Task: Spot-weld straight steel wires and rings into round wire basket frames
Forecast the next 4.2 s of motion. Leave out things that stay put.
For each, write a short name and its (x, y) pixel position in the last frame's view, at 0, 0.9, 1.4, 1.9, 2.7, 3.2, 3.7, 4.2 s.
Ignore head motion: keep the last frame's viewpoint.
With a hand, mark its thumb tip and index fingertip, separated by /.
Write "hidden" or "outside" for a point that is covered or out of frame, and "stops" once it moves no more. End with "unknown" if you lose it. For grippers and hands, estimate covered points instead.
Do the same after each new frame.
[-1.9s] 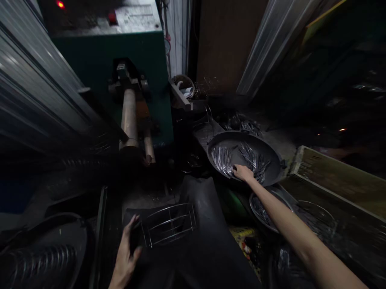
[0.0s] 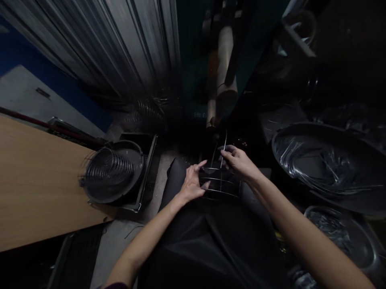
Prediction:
round wire basket frame: (220, 181) (214, 145) (212, 139) (213, 142) (212, 140) (212, 140) (212, 140) (210, 143)
bent steel wire: (224, 150) (218, 123) (210, 126) (218, 128) hidden hidden hidden hidden
bent steel wire: hidden hidden hidden hidden hidden (361, 155) (257, 128) (224, 119)
left hand: (208, 184)/(204, 161) (208, 145)/(197, 119) (206, 139)/(197, 112) (208, 136)/(200, 110) (207, 178)/(208, 167) (345, 178)/(344, 161) (238, 159)/(241, 160) (201, 137)/(193, 115)
right hand: (218, 147)/(221, 149) (214, 112)/(219, 115) (215, 109)/(219, 112) (211, 107)/(215, 109) (311, 176)/(310, 173) outside (251, 129)/(245, 135) (226, 105)/(225, 108)

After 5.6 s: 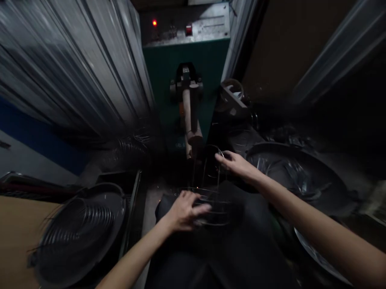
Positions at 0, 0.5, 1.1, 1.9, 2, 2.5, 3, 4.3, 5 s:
round wire basket frame: (211, 209) (215, 241) (214, 243) (209, 242) (206, 246) (204, 245) (209, 230) (196, 173) (194, 176)
left hand: (201, 222)/(211, 207) (209, 207)/(210, 197) (224, 200)/(226, 197) (212, 193)/(208, 197) (214, 189)/(212, 194) (203, 189)/(210, 191) (197, 233)/(194, 203) (190, 172)/(178, 150) (184, 170)/(176, 156)
right hand: (214, 156)/(219, 159) (213, 176)/(208, 175) (211, 174)/(202, 166) (215, 183)/(209, 169) (214, 202)/(208, 197) (199, 225)/(202, 230) (196, 201)/(204, 200) (193, 146)/(198, 147) (193, 146)/(200, 146)

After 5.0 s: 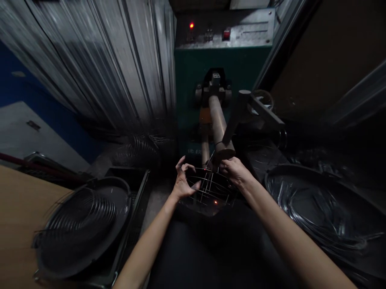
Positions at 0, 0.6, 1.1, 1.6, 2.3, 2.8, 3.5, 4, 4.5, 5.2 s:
round wire basket frame: (209, 189) (209, 191) (219, 199) (235, 223) outside outside (224, 280) (225, 284) (226, 279) outside
left hand: (200, 182)/(193, 164) (198, 180)/(180, 155) (196, 204)/(197, 176) (225, 207)/(226, 214) (208, 219)/(214, 209) (209, 198)/(214, 193) (205, 174)/(206, 172) (205, 173)/(205, 173) (204, 173)/(202, 176) (197, 179)/(199, 179)
right hand: (215, 157)/(222, 158) (212, 156)/(218, 157) (228, 146)/(234, 153) (263, 227)/(247, 209) (249, 231)/(238, 218) (240, 206)/(223, 190) (229, 178)/(219, 170) (226, 177)/(224, 176) (227, 176)/(230, 181) (245, 190)/(244, 199)

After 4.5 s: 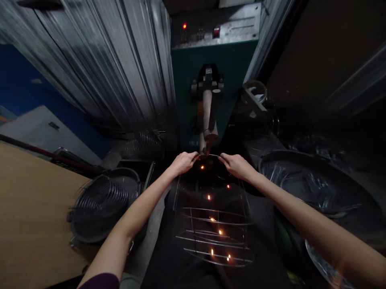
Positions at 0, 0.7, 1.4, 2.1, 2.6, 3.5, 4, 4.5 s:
round wire basket frame: (215, 231) (219, 235) (195, 183) (192, 199) (195, 191) (187, 172) stops
left hand: (199, 157)/(198, 160) (192, 161)/(195, 161) (174, 179)/(183, 184) (170, 191)/(172, 197) (178, 182)/(181, 184) (169, 169)/(175, 171) (169, 167)/(175, 171) (170, 165)/(176, 168)
right hand: (219, 158)/(222, 163) (231, 168)/(231, 175) (324, 241)/(324, 242) (311, 250)/(309, 244) unknown

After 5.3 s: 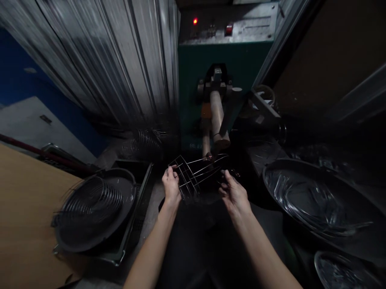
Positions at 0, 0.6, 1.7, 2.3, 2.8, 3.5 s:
round wire basket frame: (189, 176) (184, 185) (203, 207) (190, 180) stops
short steel wire piece: hidden hidden hidden (230, 177) (215, 167) (214, 166)
left hand: (172, 164)/(176, 167) (174, 178)/(178, 180) (184, 190)/(184, 197) (174, 176)/(178, 181) (170, 172)/(175, 177) (169, 166)/(173, 173)
right hand: (224, 170)/(226, 174) (202, 182)/(201, 182) (332, 279)/outside (231, 180)/(232, 182) (216, 170)/(218, 170) (213, 166)/(216, 166)

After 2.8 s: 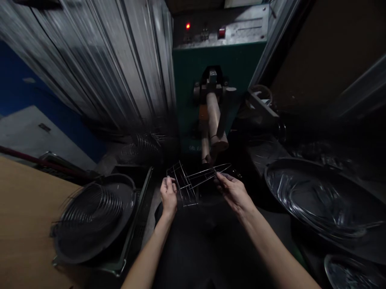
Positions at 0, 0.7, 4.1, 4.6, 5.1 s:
round wire basket frame: hidden hidden (167, 203) (219, 223) (219, 221)
left hand: (169, 176)/(174, 182) (168, 171)/(172, 177) (138, 192)/(140, 197) (196, 202)/(196, 206) (177, 194)/(177, 194)

